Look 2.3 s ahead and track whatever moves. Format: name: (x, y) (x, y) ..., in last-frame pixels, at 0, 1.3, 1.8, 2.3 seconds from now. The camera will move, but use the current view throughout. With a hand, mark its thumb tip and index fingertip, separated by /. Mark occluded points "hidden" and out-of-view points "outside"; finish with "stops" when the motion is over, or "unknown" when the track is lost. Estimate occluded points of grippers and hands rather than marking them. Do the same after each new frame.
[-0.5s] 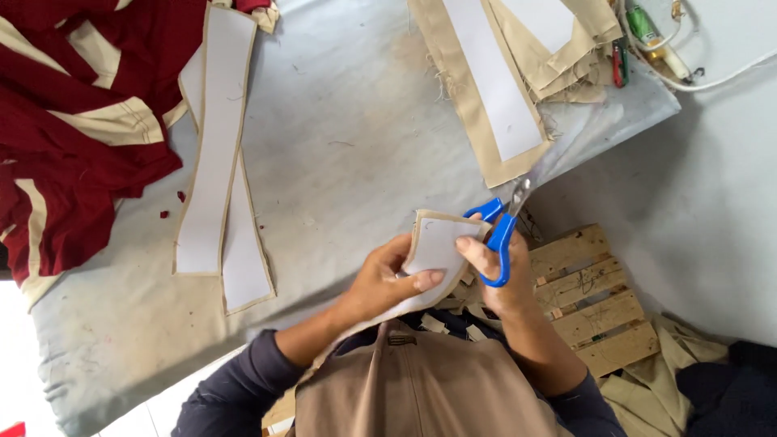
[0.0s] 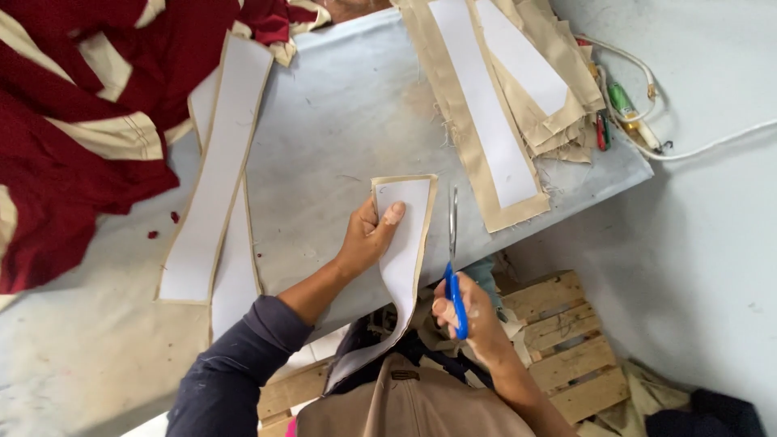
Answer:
blue-handled scissors: (452, 269) (452, 283) (450, 282) (445, 284)
white and beige fabric collar strip: (402, 273) (426, 271) stops
left hand: (399, 206)/(405, 201) (425, 223)/(399, 252) stops
right hand: (434, 303)/(436, 298) (439, 311)/(446, 314) (436, 311)/(440, 316) (428, 309)/(430, 317)

